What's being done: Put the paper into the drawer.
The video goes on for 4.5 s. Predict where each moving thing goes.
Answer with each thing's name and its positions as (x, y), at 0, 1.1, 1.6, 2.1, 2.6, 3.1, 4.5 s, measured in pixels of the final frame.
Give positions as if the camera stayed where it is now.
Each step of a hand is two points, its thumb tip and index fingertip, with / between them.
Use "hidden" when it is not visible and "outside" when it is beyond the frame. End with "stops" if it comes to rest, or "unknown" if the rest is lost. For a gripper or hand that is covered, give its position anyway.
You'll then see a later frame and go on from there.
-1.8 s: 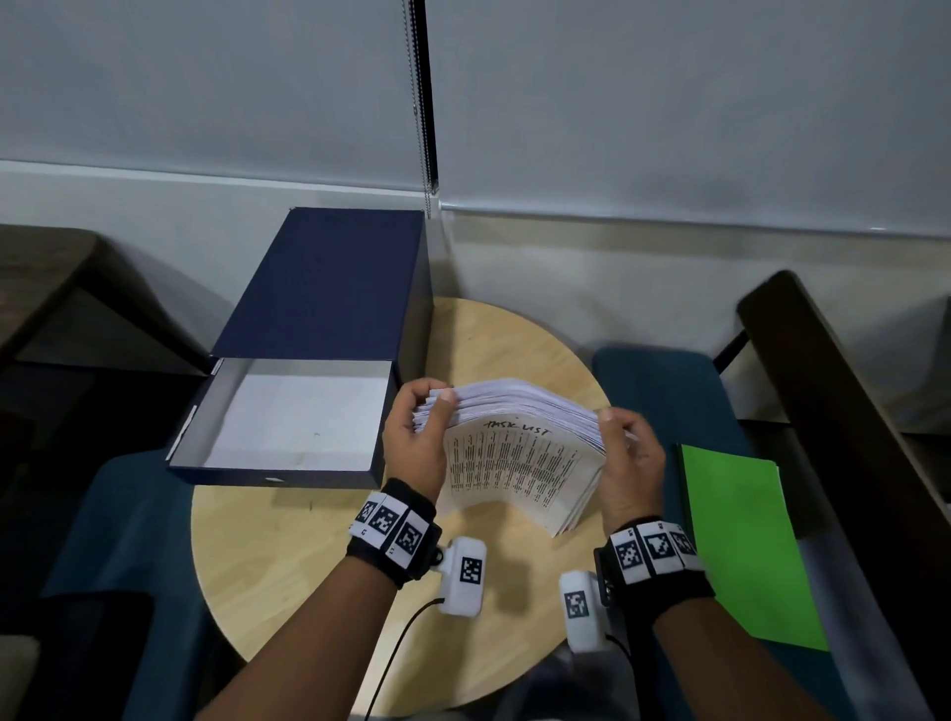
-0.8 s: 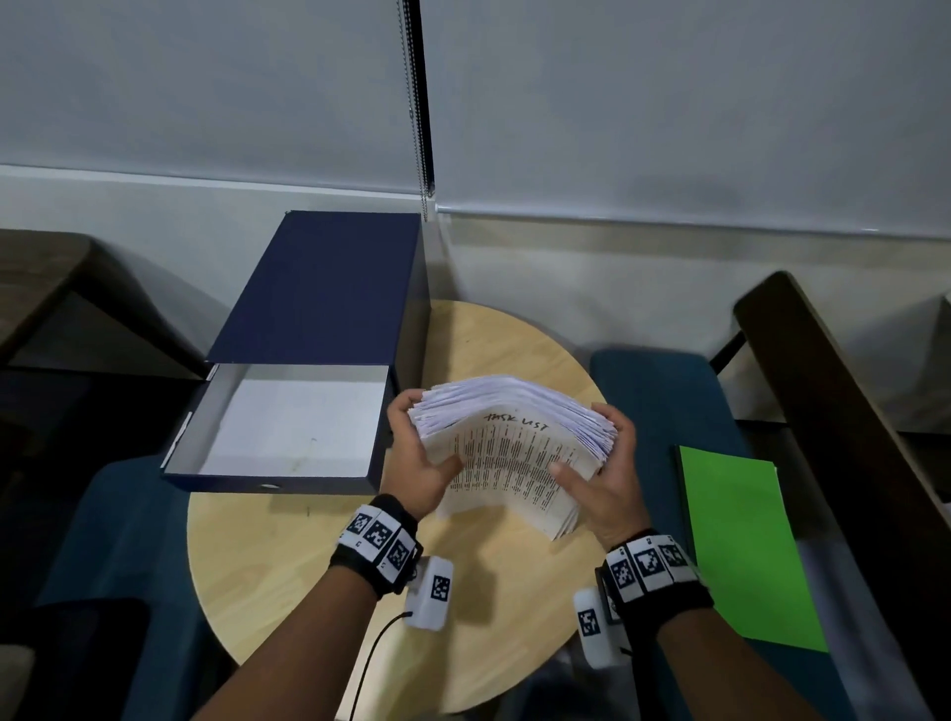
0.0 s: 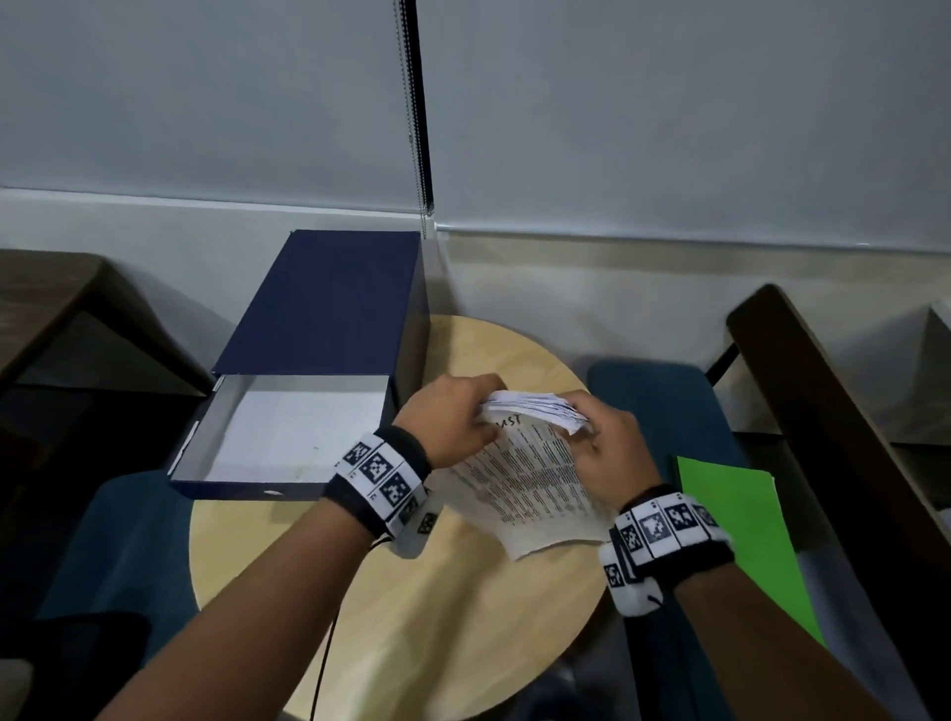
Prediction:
stack of printed white papers: (520, 468) (523, 491) (517, 439) (511, 436) (512, 452) (516, 468) (513, 464)
left hand: (500, 428)/(499, 405) (458, 433)/(455, 428) (461, 446)/(437, 411) (458, 404)/(454, 397) (459, 438)/(451, 413) (458, 470)/(464, 443) (453, 416)/(451, 413)
right hand: (564, 429)/(549, 404) (588, 452)/(596, 428) (566, 453)/(582, 421) (577, 420)/(581, 408) (577, 443)/(592, 416) (572, 462)/(586, 433) (586, 424)/(585, 426)

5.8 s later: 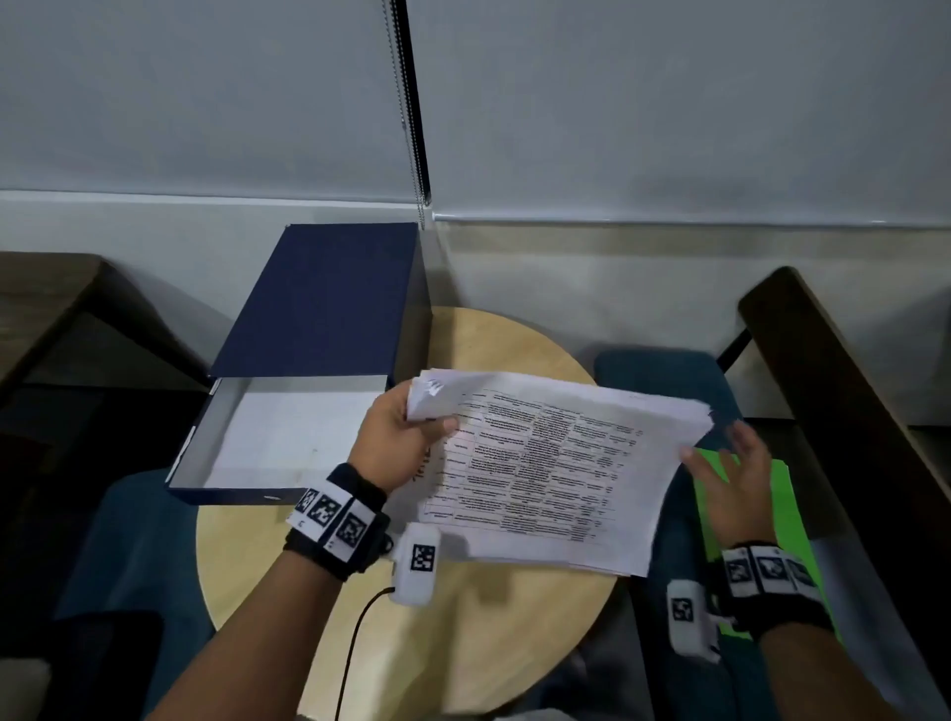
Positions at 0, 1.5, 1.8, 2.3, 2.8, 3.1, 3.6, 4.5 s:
stack of printed white papers: (545, 470) (537, 484) stops
left hand: (457, 425)/(454, 391) (446, 449)/(447, 462) (450, 449)/(446, 464) (449, 446)/(444, 465) (451, 445)/(443, 470) (447, 442)/(440, 468) (437, 440)/(438, 467) (474, 468)/(460, 436)
right hand: (678, 447)/(728, 421) (636, 467)/(638, 475) (638, 468)/(640, 474) (632, 471)/(636, 478) (623, 466)/(633, 474) (624, 467)/(632, 475) (628, 469)/(636, 477) (540, 471)/(520, 457)

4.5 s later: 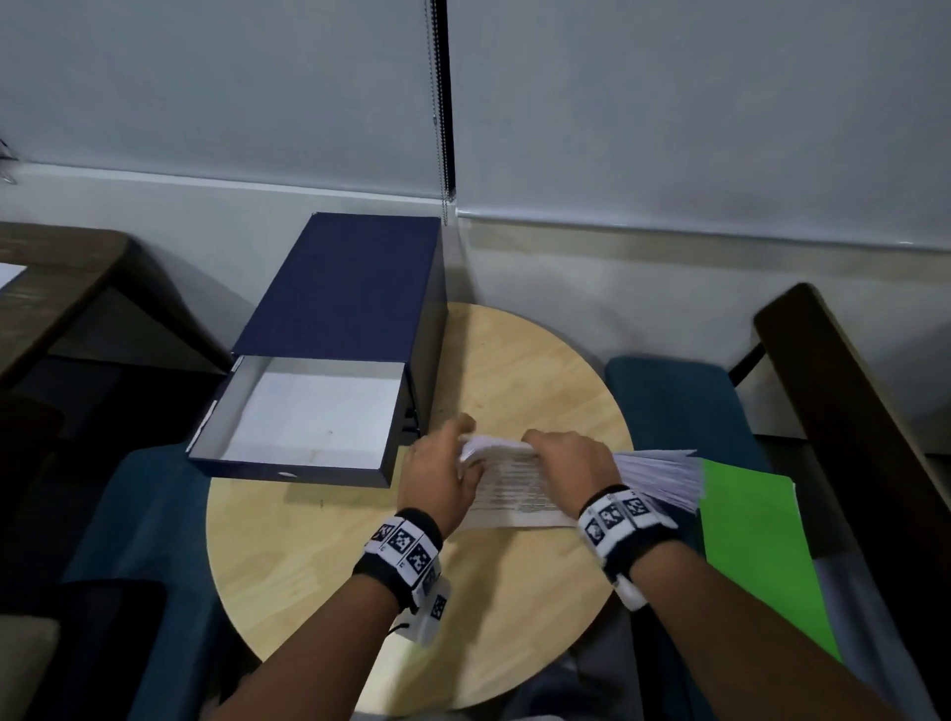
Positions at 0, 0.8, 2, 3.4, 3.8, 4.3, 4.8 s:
stack of printed white papers: (547, 482) (524, 463) (527, 464) (529, 462) (531, 463) (529, 455) (528, 441)
left hand: (485, 457)/(474, 426) (491, 436)/(472, 411) (469, 403)/(462, 399) (466, 407)/(469, 402) (461, 401)/(471, 404) (482, 437)/(456, 400) (465, 427)/(457, 400)
right hand: (550, 465)/(531, 450) (568, 466)/(583, 441) (601, 427)/(603, 431) (608, 423)/(611, 422) (611, 423)/(611, 424) (591, 456)/(615, 420) (590, 443)/(597, 429)

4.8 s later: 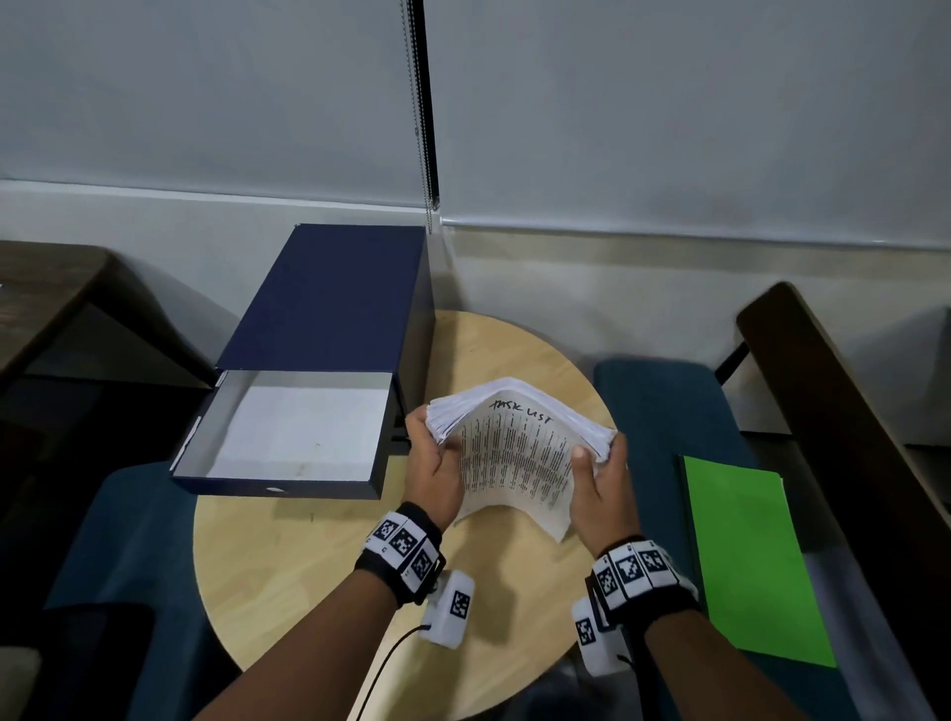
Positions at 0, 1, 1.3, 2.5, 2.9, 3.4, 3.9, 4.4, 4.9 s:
stack of printed white papers: (517, 449) (514, 454) (510, 451) (511, 451) (514, 459) (523, 454) (517, 465) (517, 472) (519, 459)
left hand: (453, 437)/(445, 411) (481, 448)/(450, 420) (453, 398)/(440, 380) (462, 435)/(452, 414) (466, 452)/(454, 424) (467, 455)/(467, 447) (468, 465)/(464, 452) (465, 465)/(466, 448) (461, 452)/(460, 424)
right hand: (578, 449)/(585, 435) (553, 469)/(577, 432) (573, 417)/(577, 404) (563, 456)/(580, 426) (562, 457)/(578, 438) (452, 473)/(461, 398) (492, 462)/(507, 382) (584, 466)/(585, 448) (578, 440)/(592, 422)

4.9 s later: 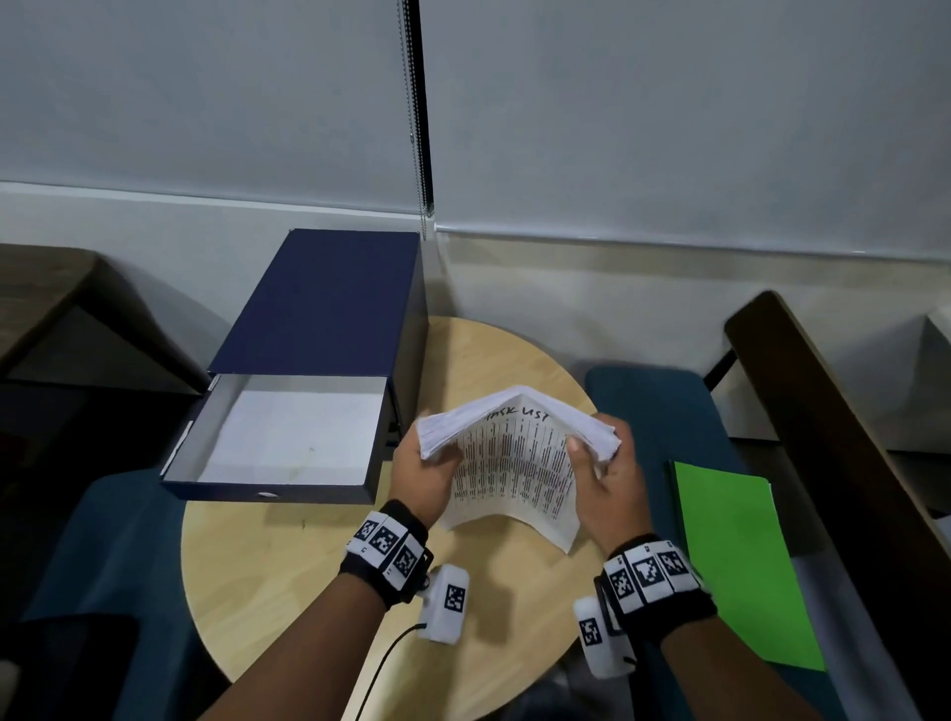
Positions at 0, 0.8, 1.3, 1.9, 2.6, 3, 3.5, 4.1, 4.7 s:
stack of printed white papers: (514, 461) (501, 471) (494, 488) (500, 473) (499, 477) (498, 476) (506, 451) stops
left hand: (456, 454)/(455, 427) (453, 474)/(441, 441) (439, 489)/(425, 438) (453, 469)/(444, 439) (427, 416)/(437, 426) (442, 432)/(423, 411) (453, 417)/(453, 399) (454, 407)/(439, 400) (459, 423)/(434, 395)
right hand: (572, 442)/(586, 424) (551, 488)/(571, 459) (550, 498)/(577, 439) (554, 474)/(564, 452) (576, 438)/(567, 440) (555, 453)/(576, 429) (570, 436)/(578, 417) (567, 420)/(576, 409) (562, 423)/(579, 408)

